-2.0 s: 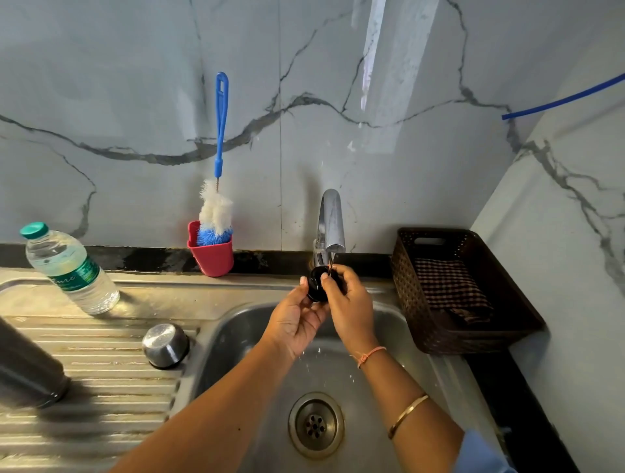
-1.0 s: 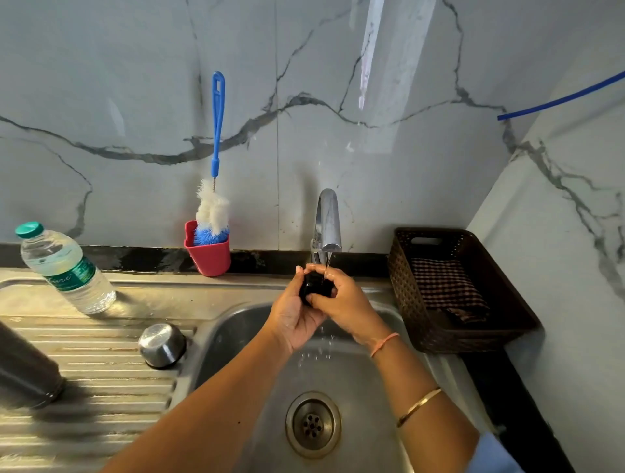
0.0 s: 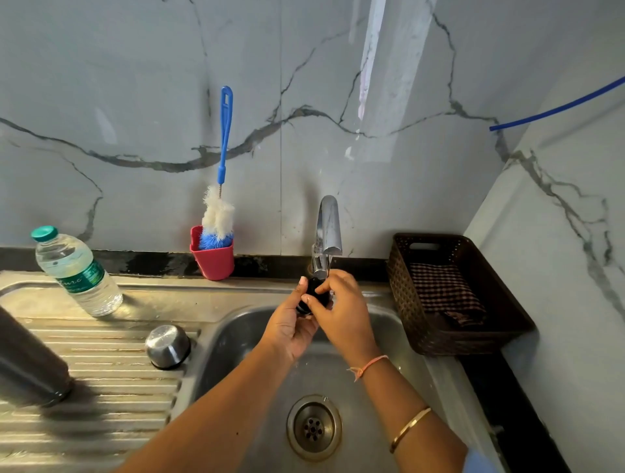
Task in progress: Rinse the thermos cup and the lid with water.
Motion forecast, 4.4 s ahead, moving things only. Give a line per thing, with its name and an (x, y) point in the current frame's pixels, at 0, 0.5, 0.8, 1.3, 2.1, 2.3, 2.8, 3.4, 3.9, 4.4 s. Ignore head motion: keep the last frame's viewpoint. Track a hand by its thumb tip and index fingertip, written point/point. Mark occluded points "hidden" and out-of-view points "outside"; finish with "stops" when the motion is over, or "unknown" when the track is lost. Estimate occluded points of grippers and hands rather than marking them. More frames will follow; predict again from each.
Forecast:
black thermos stopper lid: (314, 295) (311, 295) (308, 308) (300, 335) (258, 384) (253, 413) (129, 411) (104, 380) (97, 389) (98, 387)
small steel thermos cup: (168, 346) (168, 346) (168, 346) (168, 346) (168, 346) (168, 346) (168, 346) (168, 346) (165, 344) (195, 352)
left hand: (307, 280)/(323, 287) (275, 291)/(297, 314) (267, 345)/(264, 351) (251, 361)/(249, 362) (209, 384)/(206, 374) (205, 428)/(195, 387) (135, 441)/(130, 393) (112, 390)/(88, 366) (106, 408)/(60, 379) (133, 422)/(96, 388)
right hand: (307, 294)/(315, 292) (294, 300)/(307, 272) (288, 317)/(308, 292) (280, 342)/(291, 327) (252, 402)/(257, 389) (231, 422)/(260, 390) (92, 439)/(131, 393) (157, 358)/(166, 349) (139, 368)/(167, 315) (185, 348)/(191, 339)

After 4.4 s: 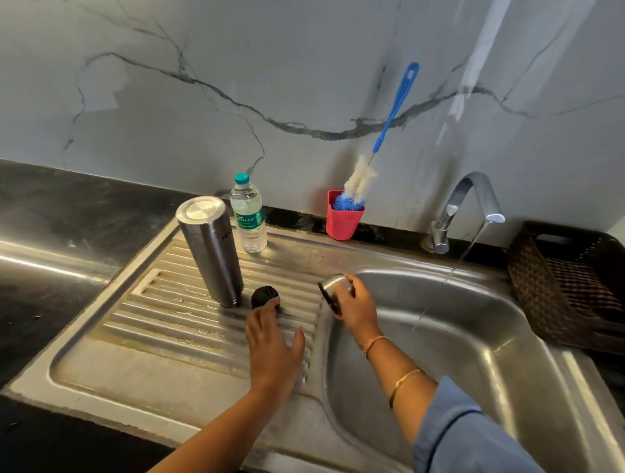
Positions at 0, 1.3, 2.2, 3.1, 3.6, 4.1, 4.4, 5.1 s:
small steel thermos cup: (336, 292) (451, 261) (438, 262) (448, 262) (453, 253) (448, 255) (446, 258) (464, 255)
left hand: (301, 329)/(275, 298) (456, 258)/(462, 267) (450, 237)/(461, 249) (446, 243)/(459, 255) (446, 232)/(468, 248) (442, 237)/(462, 254) (443, 239)/(462, 256) (487, 240)/(484, 245)
right hand: (334, 285)/(335, 280) (439, 279)/(447, 257) (443, 261)/(447, 238) (450, 242)/(447, 245) (450, 256)/(445, 249) (447, 258)/(445, 267) (448, 264)/(447, 267) (454, 252)/(435, 253)

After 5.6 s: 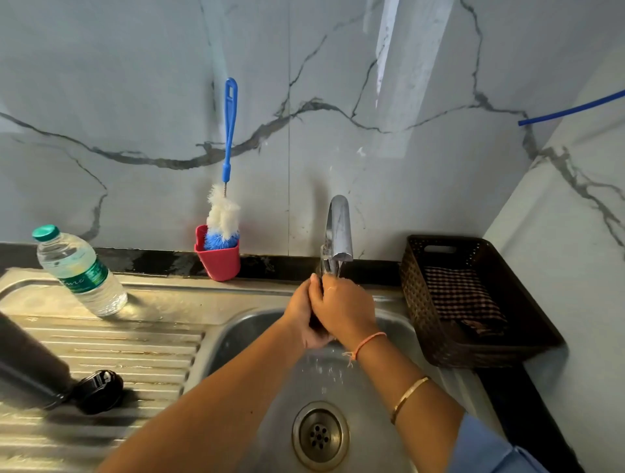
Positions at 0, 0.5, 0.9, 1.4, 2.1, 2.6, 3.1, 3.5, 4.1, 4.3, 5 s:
small steel thermos cup: (316, 318) (328, 316) (321, 320) (289, 324) (310, 361) (292, 337) (248, 351) (199, 370) (160, 358) stops
left hand: (319, 275)/(345, 294) (332, 284)/(318, 298) (325, 289)/(304, 293) (282, 308)/(271, 315) (252, 373)/(250, 376) (235, 384)/(232, 381) (183, 409)/(181, 418) (133, 429)/(132, 436) (80, 448)/(86, 451) (87, 450)/(94, 449) (262, 422)/(265, 400)
right hand: (312, 275)/(320, 290) (319, 267)/(325, 264) (327, 257)/(334, 266) (305, 324)/(286, 349) (288, 374)/(306, 350) (263, 365)/(266, 343) (224, 364)/(247, 335) (173, 390)/(197, 332) (143, 378)/(159, 338) (136, 391)/(163, 328) (315, 374)/(317, 353)

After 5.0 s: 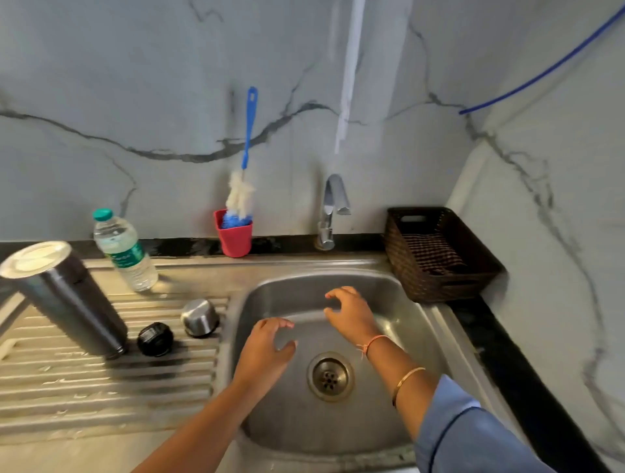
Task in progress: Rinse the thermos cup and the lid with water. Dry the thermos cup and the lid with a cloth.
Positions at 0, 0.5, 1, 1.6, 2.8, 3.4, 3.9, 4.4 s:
checkered cloth: (433, 254) (433, 254) (432, 245) (435, 223) (323, 312) (256, 311) (259, 319) (244, 336)
left hand: (293, 342)/(293, 327) (342, 298)/(346, 291) (340, 287)/(350, 281) (358, 277)/(364, 270) (287, 287)/(284, 282) (221, 287)/(222, 282) (200, 303)/(196, 287) (173, 313)/(165, 303)
right hand: (327, 311)/(326, 298) (426, 250)/(424, 238) (423, 253)/(421, 251) (464, 200)/(463, 200) (358, 273)/(341, 281) (269, 279)/(274, 282) (279, 269)/(284, 273) (260, 274)/(270, 277)

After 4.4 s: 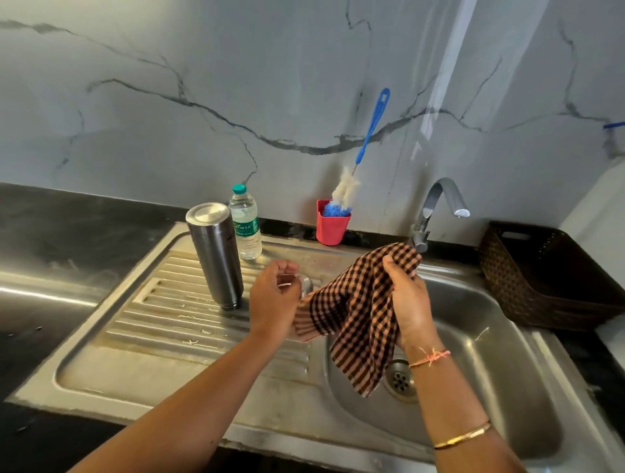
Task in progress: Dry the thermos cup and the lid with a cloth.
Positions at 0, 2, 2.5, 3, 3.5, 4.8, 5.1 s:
tall steel thermos flask: (217, 257) (242, 229) (261, 254) (284, 283) (262, 234) (276, 264) (272, 257)
checkered cloth: (361, 310) (258, 270) (295, 244) (299, 184) (280, 242) (306, 229) (288, 228)
left hand: (300, 278)/(297, 267) (212, 157)/(259, 177) (247, 165)/(293, 187) (265, 188)/(302, 202) (264, 162)/(274, 177) (282, 181)/(298, 183) (268, 175)/(285, 186)
right hand: (385, 257)/(384, 263) (259, 238)/(241, 266) (295, 196)/(274, 194) (273, 175)/(284, 170) (260, 228)/(256, 239) (269, 218)/(276, 211) (237, 229)/(254, 225)

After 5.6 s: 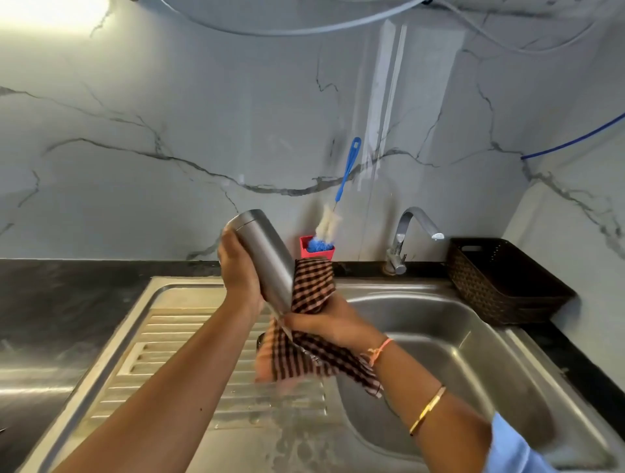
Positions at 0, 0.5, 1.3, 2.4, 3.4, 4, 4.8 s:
tall steel thermos flask: (272, 273) (311, 317) (279, 275) (285, 292) (306, 316) (272, 263) (264, 266)
checkered cloth: (309, 322) (316, 239) (290, 356) (304, 284) (304, 254) (303, 270) (314, 317)
left hand: (233, 219)/(246, 231) (279, 240)/(307, 246) (243, 210)/(262, 220) (257, 231)/(302, 241) (279, 234)/(312, 244) (250, 224)/(253, 236) (246, 216)/(252, 233)
right hand: (277, 321)/(289, 292) (288, 237)/(278, 247) (298, 302)/(290, 299) (276, 283)/(284, 258) (283, 253)/(284, 241) (279, 314)/(281, 255) (284, 331)/(296, 294)

